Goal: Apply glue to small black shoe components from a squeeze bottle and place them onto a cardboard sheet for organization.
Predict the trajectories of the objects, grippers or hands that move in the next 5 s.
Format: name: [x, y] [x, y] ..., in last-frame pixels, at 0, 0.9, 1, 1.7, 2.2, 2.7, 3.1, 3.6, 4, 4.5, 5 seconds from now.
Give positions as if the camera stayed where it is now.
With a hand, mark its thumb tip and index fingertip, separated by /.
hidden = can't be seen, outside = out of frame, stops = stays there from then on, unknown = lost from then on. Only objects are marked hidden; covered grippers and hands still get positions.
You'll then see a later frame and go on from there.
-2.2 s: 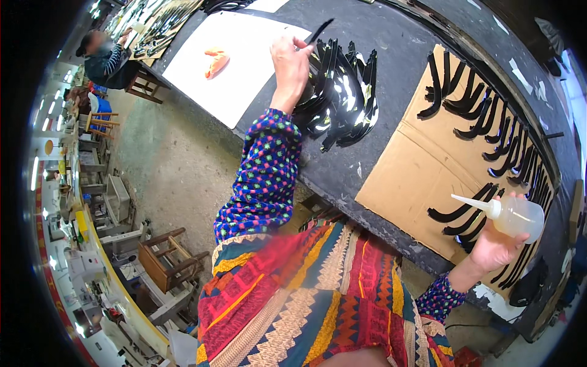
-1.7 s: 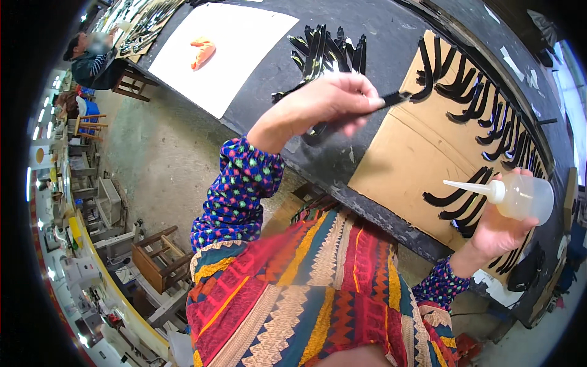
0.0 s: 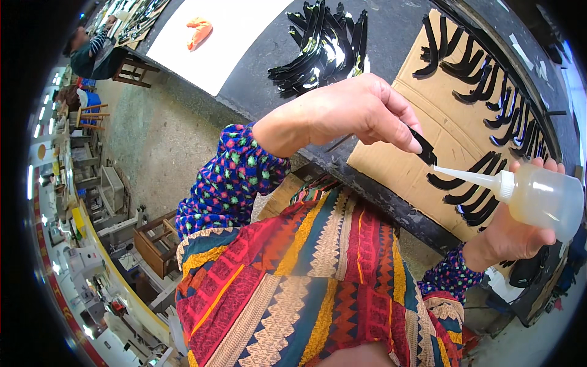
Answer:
translucent glue squeeze bottle: [539, 195] [538, 188] [538, 188] [535, 189] [532, 192] [536, 187] [535, 183] [532, 187] stops
left hand: [417, 151]/[414, 145] [422, 161]/[420, 156] [422, 161]/[420, 156] [422, 158]/[418, 152] [421, 154]/[415, 147] [418, 152]/[415, 147] [421, 161]/[417, 155] [420, 158]/[416, 152] [419, 158]/[416, 151] stops
right hand: [555, 243]/[557, 165] [557, 232]/[558, 159] [557, 232]/[558, 159] [554, 231]/[557, 161] [547, 232]/[551, 165] [554, 227]/[554, 159] [550, 224]/[552, 156] [548, 226]/[550, 159] [545, 226]/[549, 161] stops

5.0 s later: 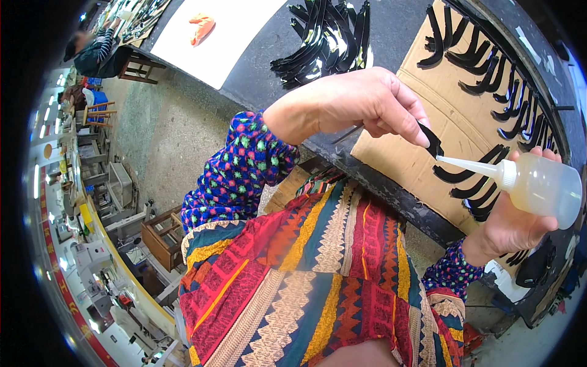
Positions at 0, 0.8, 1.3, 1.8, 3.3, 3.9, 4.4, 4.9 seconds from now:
translucent glue squeeze bottle: [537, 184] [539, 185] [538, 194] [539, 209] [543, 203] [544, 189] [552, 183] [548, 184]
curved glossy black shoe strip: [409, 121] [411, 129] [410, 128] [422, 121] [467, 141] stops
curved glossy black shoe strip: hidden hidden hidden hidden [311, 35] [330, 26] [369, 117] [371, 119]
left hand: [422, 142]/[421, 138] [424, 152]/[422, 146] [422, 147]/[418, 141] [432, 126]/[429, 126] [318, 17]/[308, 16] [365, 17]/[361, 22] [406, 139]/[399, 136] [405, 148]/[399, 145]
right hand: [553, 226]/[554, 158] [558, 227]/[558, 160] [554, 239]/[558, 168] [550, 244]/[556, 188] [554, 232]/[557, 191] [558, 222]/[558, 171] [566, 234]/[569, 153] [561, 239]/[566, 150]

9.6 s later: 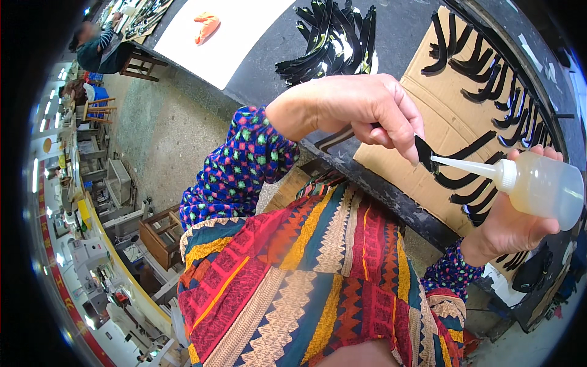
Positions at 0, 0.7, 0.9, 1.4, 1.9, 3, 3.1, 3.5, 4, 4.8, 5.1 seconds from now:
translucent glue squeeze bottle: [538, 184] [537, 184] [537, 184] [537, 186] [539, 190] [525, 179] [522, 177] [520, 177] [518, 178] [525, 186] [542, 179]
curved glossy black shoe strip: [381, 127] [380, 123] [381, 123] [381, 120] [372, 118] [364, 130] [366, 132] [370, 133] [371, 139] [383, 144] [380, 156]
left hand: [409, 157]/[413, 155] [410, 153]/[412, 150] [410, 153]/[412, 150] [410, 151]/[412, 145] [399, 147]/[405, 141] [392, 95]/[401, 103] [394, 97]/[403, 105] [397, 101]/[402, 108] [398, 109]/[404, 115] [415, 129]/[419, 137] [413, 158]/[416, 167]
right hand: [554, 229]/[555, 156] [551, 228]/[554, 155] [551, 229]/[552, 155] [551, 230]/[552, 155] [553, 237]/[553, 153] [542, 210]/[537, 158] [541, 207]/[536, 159] unknown

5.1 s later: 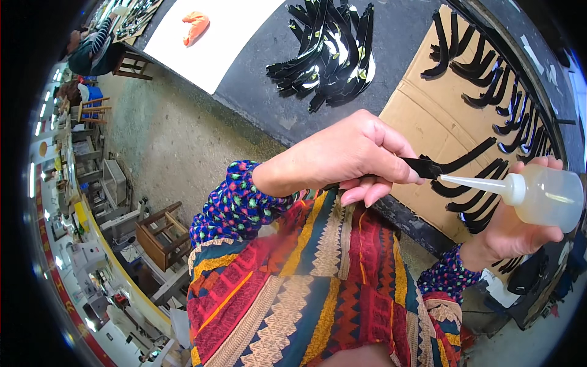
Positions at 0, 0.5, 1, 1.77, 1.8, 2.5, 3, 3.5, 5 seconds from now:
translucent glue squeeze bottle: [541, 195] [538, 187] [535, 183] [533, 183] [533, 183] [533, 185] [530, 183] [530, 187] [514, 244]
curved glossy black shoe strip: [378, 172] [372, 173] [371, 172] [369, 171] [369, 172] [368, 170] [367, 173] [366, 171] [456, 146]
left hand: [412, 175]/[415, 182] [406, 179]/[408, 188] [406, 177]/[403, 190] [403, 178]/[401, 187] [403, 179]/[402, 187] [400, 178]/[402, 185] [400, 182]/[402, 190] [397, 180]/[399, 188] [476, 139]/[470, 138]
right hand: [558, 240]/[557, 165] [556, 237]/[556, 150] [556, 231]/[552, 147] [551, 229]/[548, 147] [551, 229]/[548, 148] [551, 232]/[548, 149] [549, 229]/[546, 146] [548, 233]/[545, 149] [522, 270]/[528, 234]

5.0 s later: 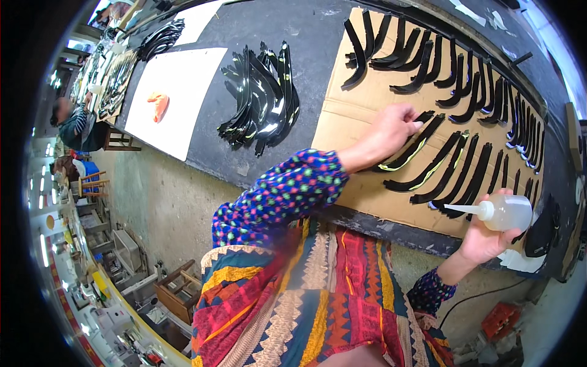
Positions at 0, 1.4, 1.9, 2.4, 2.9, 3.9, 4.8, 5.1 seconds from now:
translucent glue squeeze bottle: [502, 212] [461, 125] [422, 52] [394, 64] [410, 91] [407, 91] [416, 96] [419, 98]
curved glossy black shoe strip: [404, 139] [417, 149] stops
curved glossy black shoe strip: hidden [247, 85] [221, 139] [219, 156] [225, 161] [236, 167] [239, 166] [240, 166]
left hand: [419, 125]/[414, 126] [258, 66]/[265, 68] [233, 148]/[244, 141] [230, 168]/[245, 158] [238, 174]/[255, 162] [251, 181]/[265, 175] [255, 180]/[269, 174] [257, 178]/[270, 172]
right hand: [518, 236]/[515, 195] [498, 149]/[471, 92] [486, 91]/outside [411, 129]/outside [421, 182]/[439, 16] [437, 163]/[427, 22] unknown

